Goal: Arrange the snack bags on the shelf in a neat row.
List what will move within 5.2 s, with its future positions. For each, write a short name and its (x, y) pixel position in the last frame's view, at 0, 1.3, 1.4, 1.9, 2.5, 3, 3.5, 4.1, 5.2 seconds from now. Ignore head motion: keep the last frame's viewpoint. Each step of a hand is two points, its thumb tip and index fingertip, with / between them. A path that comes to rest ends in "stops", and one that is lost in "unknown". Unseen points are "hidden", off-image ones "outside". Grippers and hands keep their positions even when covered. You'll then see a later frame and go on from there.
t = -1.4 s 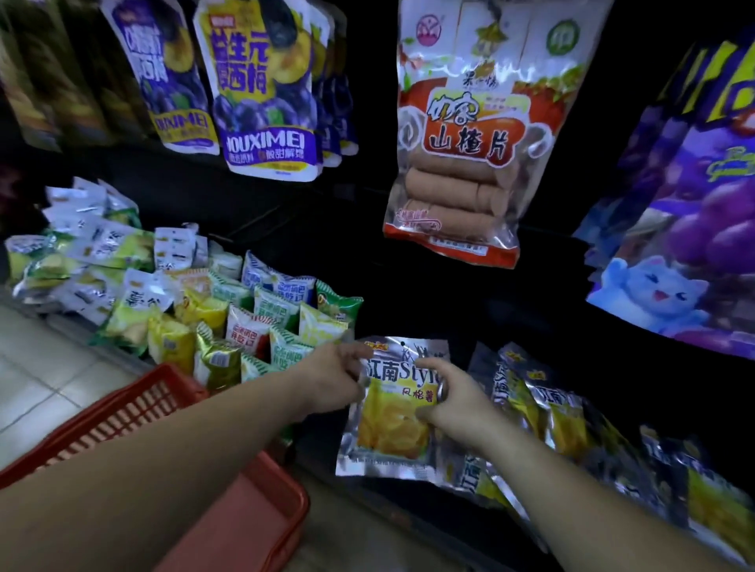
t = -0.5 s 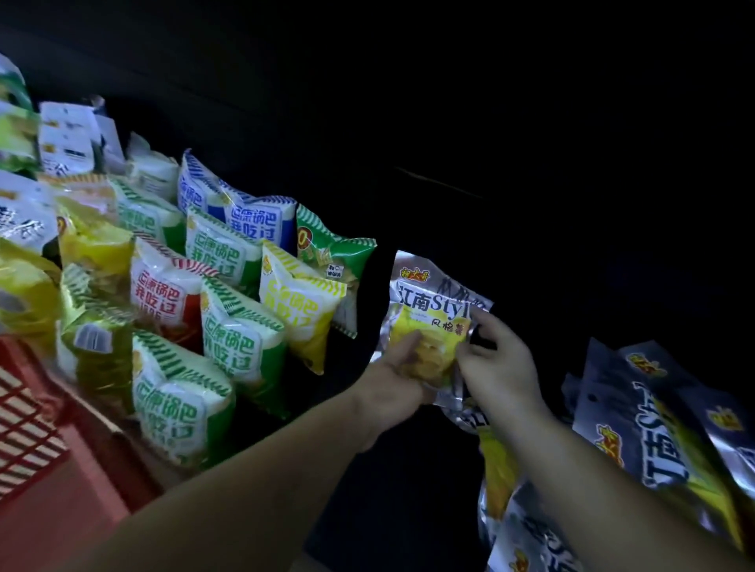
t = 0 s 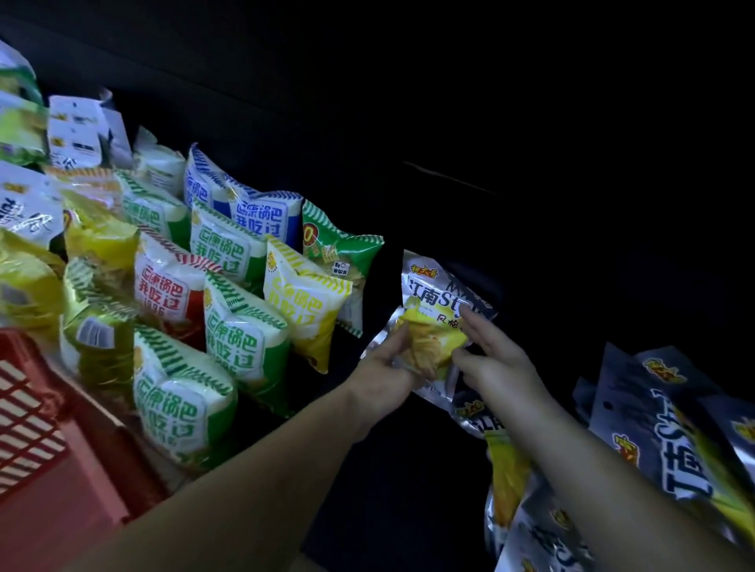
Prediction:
silver and yellow chip bag: (433, 329) (425, 296) stops
silver and yellow chip bag: (678, 460) (647, 405) (630, 368) (466, 416) (426, 410) (396, 413) (399, 418) (411, 358) (417, 353)
left hand: (428, 370)/(412, 318) (617, 414)/(601, 400) (596, 369)/(577, 350) (457, 356)/(430, 361) (384, 358)/(375, 367) (350, 387)/(351, 404) (333, 418)/(332, 408) (374, 447)/(390, 402) (395, 419)/(401, 367)
right hand: (459, 350)/(461, 305) (729, 549)/(728, 448) (699, 503)/(693, 429) (471, 412)/(498, 395) (435, 412)/(461, 391) (423, 431)/(431, 401) (407, 428)/(424, 385) (416, 406)/(427, 353) (433, 397)/(446, 364)

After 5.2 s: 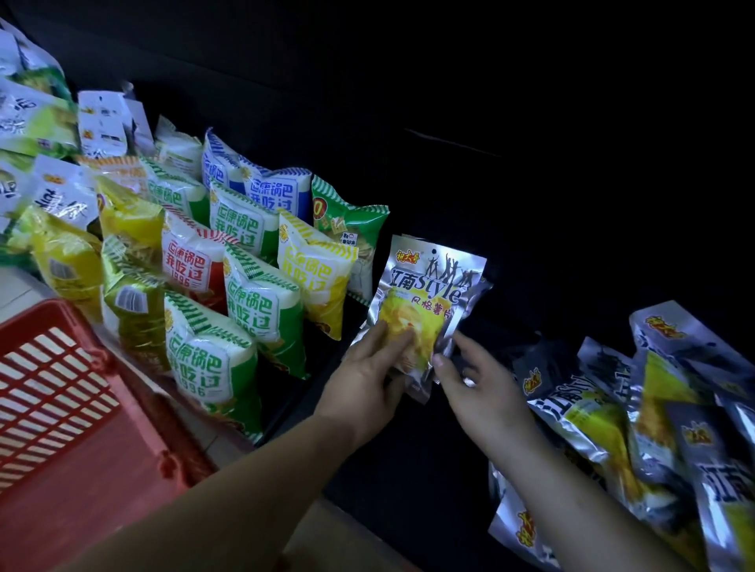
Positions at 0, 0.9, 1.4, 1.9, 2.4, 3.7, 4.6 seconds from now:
silver and yellow chip bag: (474, 295) (474, 295) (474, 295) (474, 295) (451, 234) (438, 218) (438, 218)
left hand: (403, 380)/(409, 331) (515, 399)/(508, 386) (431, 354)/(417, 325) (417, 372)/(415, 333) (420, 373)/(425, 333) (405, 373)/(407, 319) (405, 392)/(413, 364)
right hand: (437, 354)/(451, 326) (545, 357)/(543, 331) (498, 330)/(489, 330) (424, 305)/(435, 284) (466, 291)/(469, 246) (436, 338)/(445, 304) (431, 339)/(422, 321)

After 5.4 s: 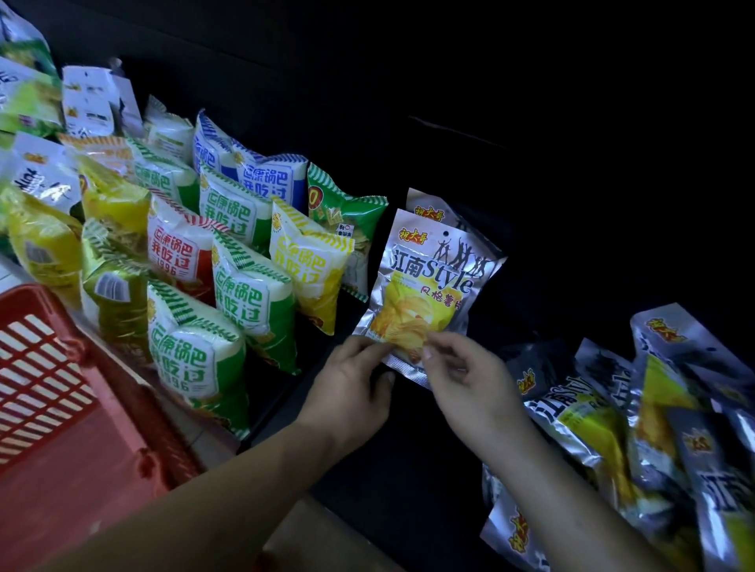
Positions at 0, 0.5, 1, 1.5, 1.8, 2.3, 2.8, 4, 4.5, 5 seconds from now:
silver and yellow chip bag: (667, 383) (667, 383) (667, 383) (707, 391) (652, 408) (608, 535) (607, 541) (687, 553) (735, 565) (469, 411)
left hand: (388, 376)/(393, 348) (523, 421)/(537, 416) (612, 456)/(592, 435) (679, 425)/(668, 428) (635, 464)/(660, 474) outside outside outside outside (373, 491)/(358, 482)
right hand: (424, 348)/(422, 333) (616, 429)/(608, 428) (687, 515)/(703, 448) outside/(745, 457) outside (669, 564)/(695, 449) outside outside outside (480, 487)/(513, 361)

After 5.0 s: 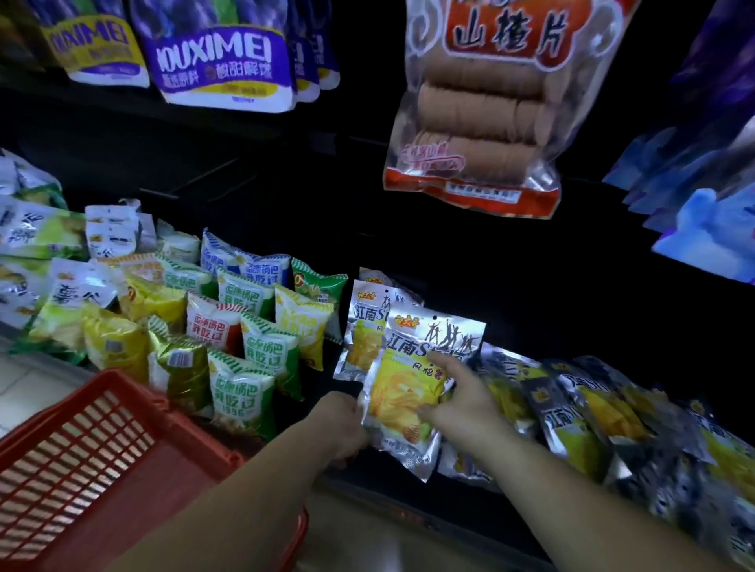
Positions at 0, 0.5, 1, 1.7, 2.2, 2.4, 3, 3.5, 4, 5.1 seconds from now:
silver and yellow chip bag: (413, 384) (374, 377) (371, 367) (375, 369) (386, 327) stops
silver and yellow chip bag: (505, 399) (505, 399) (505, 399) (505, 399) (505, 399) (502, 394) (507, 395) (506, 395) (476, 369) (369, 400)
left hand: (371, 435)/(363, 431) (352, 398)/(341, 379) (374, 406)/(347, 364) (376, 408)/(363, 372) (495, 420)/(475, 415) (498, 401)/(495, 413) (495, 411)/(496, 412) (521, 416)/(502, 406) (453, 399)/(451, 377) (327, 412)/(337, 409)
right hand: (418, 408)/(425, 351) (380, 394)/(379, 356) (385, 382)/(378, 349) (413, 373)/(407, 358) (545, 394)/(543, 388) (538, 389)/(537, 379) (533, 388)/(529, 377) (537, 386)/(527, 389) (493, 364)/(494, 355) (378, 394)/(378, 371)

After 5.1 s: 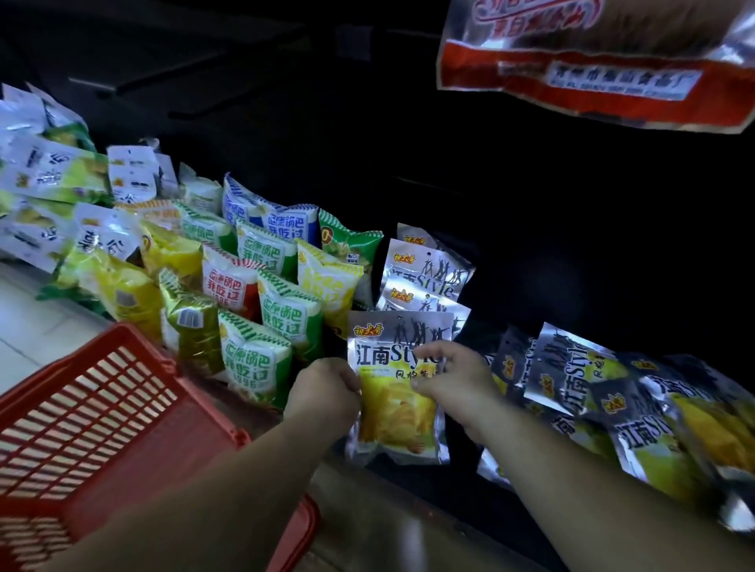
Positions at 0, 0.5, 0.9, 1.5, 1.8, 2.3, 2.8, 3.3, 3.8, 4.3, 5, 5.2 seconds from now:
silver and yellow chip bag: (399, 387) (402, 361) (404, 361) (411, 318) stops
silver and yellow chip bag: outside outside outside outside outside outside (623, 459) (519, 405) (422, 413) (387, 396) (394, 402) (402, 397)
left hand: (348, 394)/(360, 392) (399, 417)/(388, 392) (396, 416)/(385, 388) (555, 475)/(545, 442) (678, 478)/(652, 471) outside (605, 382)/(589, 413) (465, 388)/(456, 405) (376, 400)/(372, 402) (353, 442)/(358, 400) (429, 449)/(434, 425) (508, 469)/(502, 428)
right hand: (410, 380)/(412, 352) (422, 369)/(422, 338) (433, 366)/(429, 345) (623, 411)/(630, 408) (751, 440)/outside outside (641, 457)/(667, 421) (519, 399)/(548, 372) (433, 411)/(449, 390) (397, 402)/(411, 389) (480, 402)/(490, 388) (592, 410)/(600, 407)

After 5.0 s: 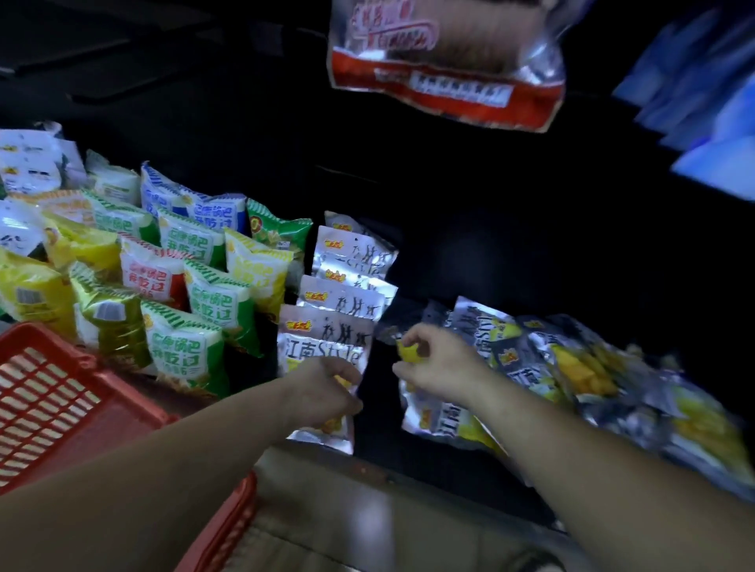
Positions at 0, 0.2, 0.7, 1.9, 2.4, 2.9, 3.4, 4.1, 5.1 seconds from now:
silver and yellow chip bag: (408, 349) (408, 349) (408, 349) (408, 349) (429, 366) (405, 353) (442, 377) (421, 361) (445, 329)
pile of silver and yellow chip bags: (560, 383) (560, 383) (544, 409) (591, 415) (603, 392) stops
left hand: (354, 408)/(358, 388) (418, 413)/(415, 382) (538, 431)/(470, 361) (597, 443)/(547, 385) (496, 409)/(465, 363) (448, 377)/(436, 338) (440, 373)/(438, 361) (432, 350)/(420, 328) (421, 325)/(421, 304)
right hand: (394, 361)/(402, 349) (477, 355)/(484, 353) (573, 465)/(604, 407) (648, 458)/(686, 420) (534, 388)/(534, 343) (446, 362)/(445, 337) (488, 363)/(489, 364) (454, 339)/(461, 327) (456, 337)/(469, 322)

